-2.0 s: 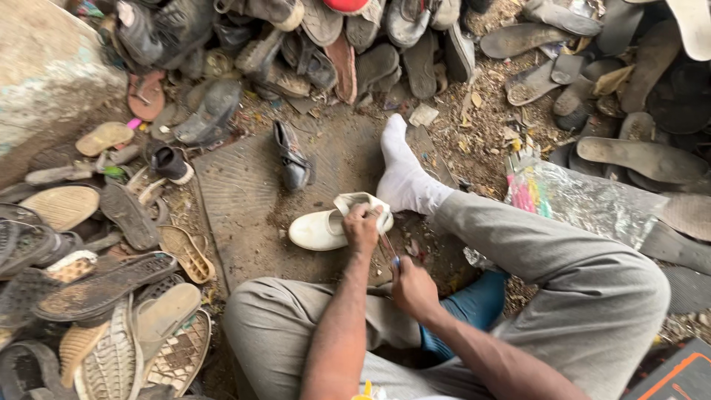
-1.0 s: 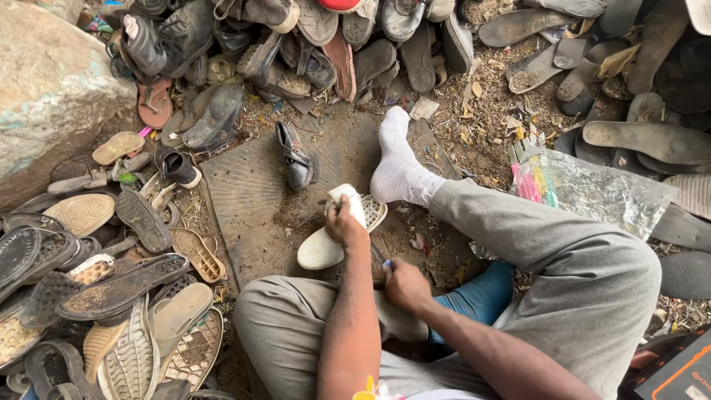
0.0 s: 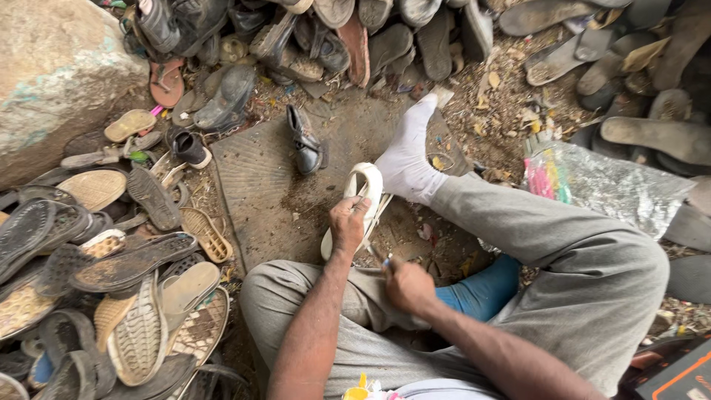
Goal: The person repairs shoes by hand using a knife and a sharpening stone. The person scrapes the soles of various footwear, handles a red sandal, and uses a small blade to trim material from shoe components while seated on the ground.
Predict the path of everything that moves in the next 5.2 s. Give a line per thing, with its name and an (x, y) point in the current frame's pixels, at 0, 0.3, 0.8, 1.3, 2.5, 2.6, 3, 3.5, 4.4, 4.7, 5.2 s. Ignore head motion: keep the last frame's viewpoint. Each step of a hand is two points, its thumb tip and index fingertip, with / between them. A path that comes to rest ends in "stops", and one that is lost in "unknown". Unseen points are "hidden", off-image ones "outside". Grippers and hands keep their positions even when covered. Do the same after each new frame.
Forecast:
blue-handled knife: (382, 258) (386, 243) (398, 217) (407, 268) hidden hidden (428, 271) (401, 226) (409, 216) (405, 231) (404, 229)
white strap shoe: (355, 209) (354, 211) (364, 212) (379, 205) (350, 223) (346, 229) (285, 260) hidden hidden hidden hidden
small black strap shoe: (306, 141) (306, 141) (306, 141) (306, 141) (306, 141) (306, 141) (306, 141) (306, 141) (306, 141) (311, 140) (336, 176)
left hand: (366, 198)/(367, 202) (362, 224)/(341, 222) (395, 221)/(383, 216) (393, 208)/(395, 208) (358, 218)/(355, 224) (358, 222)/(353, 227) (300, 262)/(300, 274) (471, 151)/(475, 139) (180, 183)/(175, 178) (312, 130)/(290, 127) (326, 188)/(311, 178)
right hand: (387, 268)/(390, 277) (387, 247)/(394, 256) (401, 223)/(398, 217) (406, 274)/(414, 281) (405, 269)/(393, 240) (407, 260)/(392, 236) (434, 280)/(415, 263) (416, 264)/(416, 249) (420, 232)/(419, 218) (411, 244)/(415, 229) (410, 245)/(414, 232)

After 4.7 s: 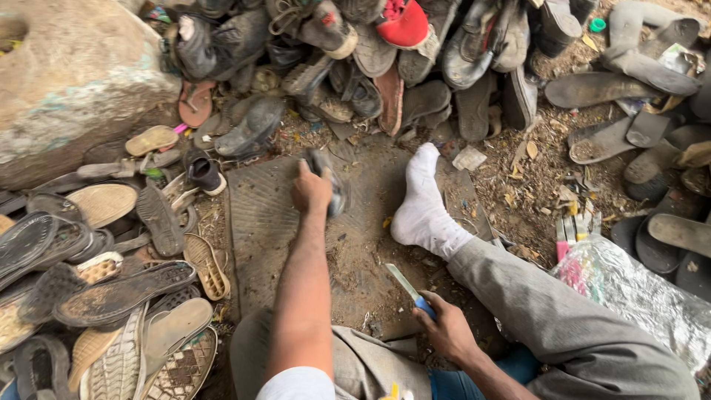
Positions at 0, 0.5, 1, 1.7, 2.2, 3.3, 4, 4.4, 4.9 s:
blue-handled knife: (412, 292) (411, 292) (404, 279) (377, 242) (377, 218) hidden (401, 266) (398, 256) (396, 260)
small black strap shoe: (329, 183) (349, 223) (356, 251) (352, 253) (360, 252) (395, 263) (375, 247) (382, 245) (382, 245)
left hand: (331, 171)/(308, 164) (336, 232)/(323, 219) (344, 257)/(341, 258) (337, 250)/(341, 246) (344, 255)/(345, 252) (367, 265)/(375, 247) (379, 260)/(372, 259) stops
right hand: (417, 308)/(422, 291) (417, 312)/(422, 296) (411, 301)/(416, 295) (370, 253)/(372, 248) (372, 233)/(371, 233) (382, 211)/(378, 213) (407, 284)/(410, 284) (407, 273)/(410, 277) (403, 281)/(405, 281)

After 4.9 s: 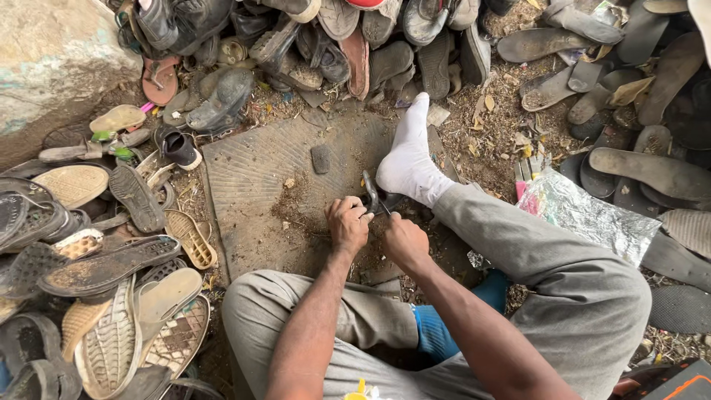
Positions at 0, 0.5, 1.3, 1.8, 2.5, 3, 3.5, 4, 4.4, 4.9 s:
blue-handled knife: (386, 209) (389, 219) (381, 227) (381, 232) (393, 230) (385, 221) (383, 228) (377, 261) (379, 248) (382, 238)
small black strap shoe: (371, 197) (372, 194) (372, 192) (371, 193) (362, 185) (371, 185) (368, 181) (369, 202) (382, 198) (352, 210)
left hand: (371, 212)/(366, 211) (371, 209)/(366, 209) (370, 213)/(364, 212) (369, 209)/(360, 207) (376, 199)/(371, 205) (385, 200)/(376, 208) (380, 192)/(373, 205) (367, 191)/(365, 179) (381, 205)/(381, 208) (386, 221)/(372, 229)
right hand: (393, 228)/(395, 228) (399, 229)/(393, 237) (382, 240)/(379, 249) (378, 237)/(376, 247) (394, 235)/(392, 245) (385, 225)/(388, 225) (384, 242)/(384, 250) (378, 264)/(380, 261) (378, 250)/(378, 254) (382, 242)/(385, 249)

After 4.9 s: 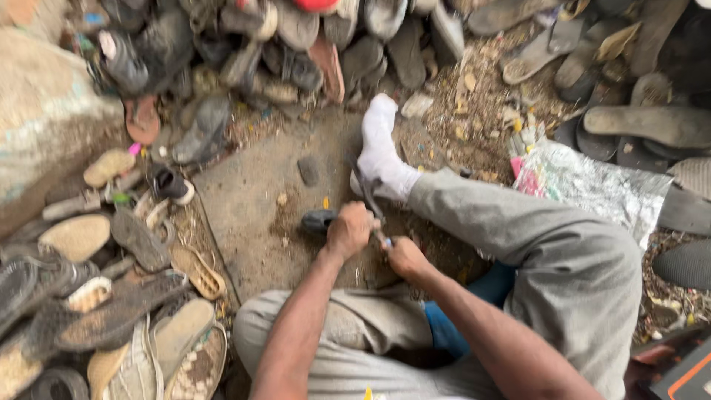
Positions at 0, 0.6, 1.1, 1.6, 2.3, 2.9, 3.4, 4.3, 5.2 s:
blue-handled knife: (382, 239) (380, 239) (380, 230) (371, 250) (365, 238) (373, 245) (374, 239) (375, 236) (364, 218)
small black strap shoe: (344, 218) (351, 208) (361, 198) (347, 195) (342, 218) (340, 222) (337, 218) (330, 215) (331, 214)
left hand: (380, 224)/(367, 233) (374, 206)/(368, 210) (365, 216)/(358, 223) (360, 214)/(356, 216) (345, 200)/(349, 206) (335, 201)/(338, 206) (374, 237)/(349, 229) (363, 229)/(349, 230) (356, 221)/(351, 233)
right hand: (382, 243)/(387, 250) (380, 238)/(381, 248) (382, 239)/(386, 254) (367, 255)/(374, 271) (370, 249)/(370, 260) (377, 256)/(387, 265) (383, 246)/(383, 247) (386, 244)/(383, 239) (371, 214)/(374, 229)

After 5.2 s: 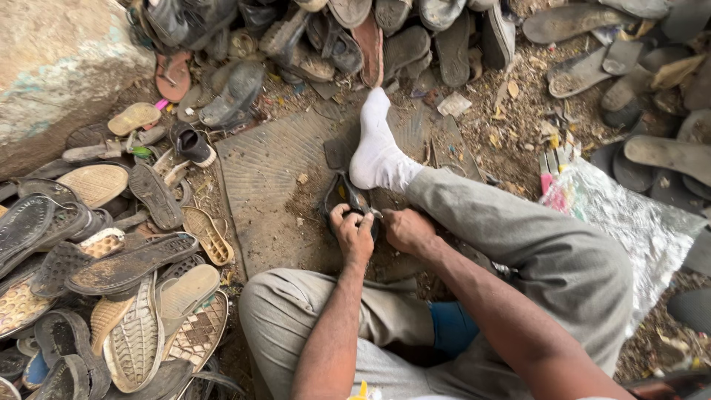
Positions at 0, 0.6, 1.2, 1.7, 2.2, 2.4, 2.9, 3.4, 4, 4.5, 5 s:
blue-handled knife: (378, 214) (393, 246) (381, 250) (363, 212) (380, 244) (386, 247) (402, 241) (390, 251) (374, 248) (395, 250) (420, 252)
small black strap shoe: (347, 206) (361, 211) (352, 213) (332, 219) (326, 229) (348, 244) (291, 257) (338, 198) (334, 204) hidden hidden
small dark shoe sole: hidden hidden (370, 224) (370, 224) (370, 224) (370, 224) (370, 224) (370, 224) (370, 224) (370, 224) (356, 223)
left hand: (370, 216)/(364, 227) (375, 216)/(378, 225) (363, 216)/(370, 213) (357, 229)/(350, 234) (357, 239)/(353, 252) (368, 255)/(364, 260) (329, 256)/(335, 254) (358, 209)/(358, 217) (347, 218)/(347, 219) (587, 135)/(561, 89) (340, 222)/(335, 234)
right hand: (385, 212)/(386, 227) (401, 261)/(398, 259) (380, 263)/(381, 259) (379, 220)/(379, 218) (396, 252)/(403, 258) (399, 255)/(407, 258) (426, 257)/(420, 248) (410, 282)/(397, 254) (396, 269)/(392, 264) (403, 275)/(391, 261) (429, 265)/(404, 244)

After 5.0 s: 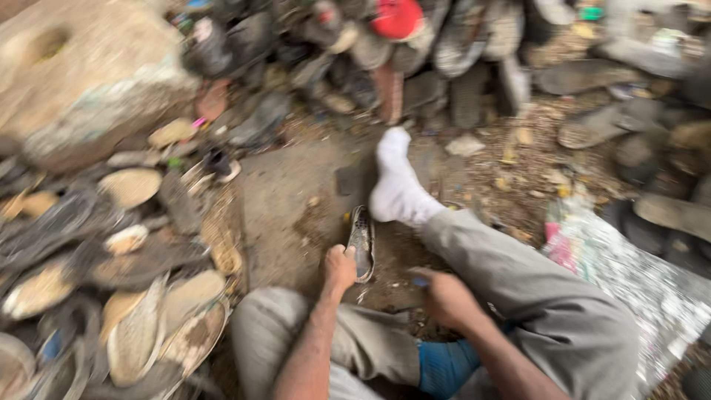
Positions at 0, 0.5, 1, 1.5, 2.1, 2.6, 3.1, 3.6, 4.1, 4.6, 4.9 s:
blue-handled knife: (418, 280) (368, 257) (370, 265) (399, 248) (418, 233) (416, 261) (410, 276) (417, 269) (412, 271) (408, 273) (401, 274)
dusty gray leather shoe: (260, 121) (260, 121) (240, 88) (339, 247) (366, 242) (380, 244) (379, 240) (388, 239) stops
left hand: (349, 242)/(344, 253) (223, 179)/(227, 180) (250, 114)/(242, 123) (311, 214)/(313, 230) (381, 237)/(385, 236) (384, 248)/(389, 244) (385, 242)/(387, 236) (391, 244)/(395, 238) (395, 240)/(397, 237) (395, 242)/(403, 234) (390, 227)/(397, 227)
right hand: (425, 293)/(403, 270) (380, 271)/(382, 251) (387, 276)/(383, 256) (395, 259)/(398, 247) (410, 247)/(408, 240) (419, 272)/(425, 276) (410, 286)/(412, 290) (414, 273)/(421, 282) (414, 268)/(410, 277) (400, 275)/(405, 286) (394, 281)/(393, 290)

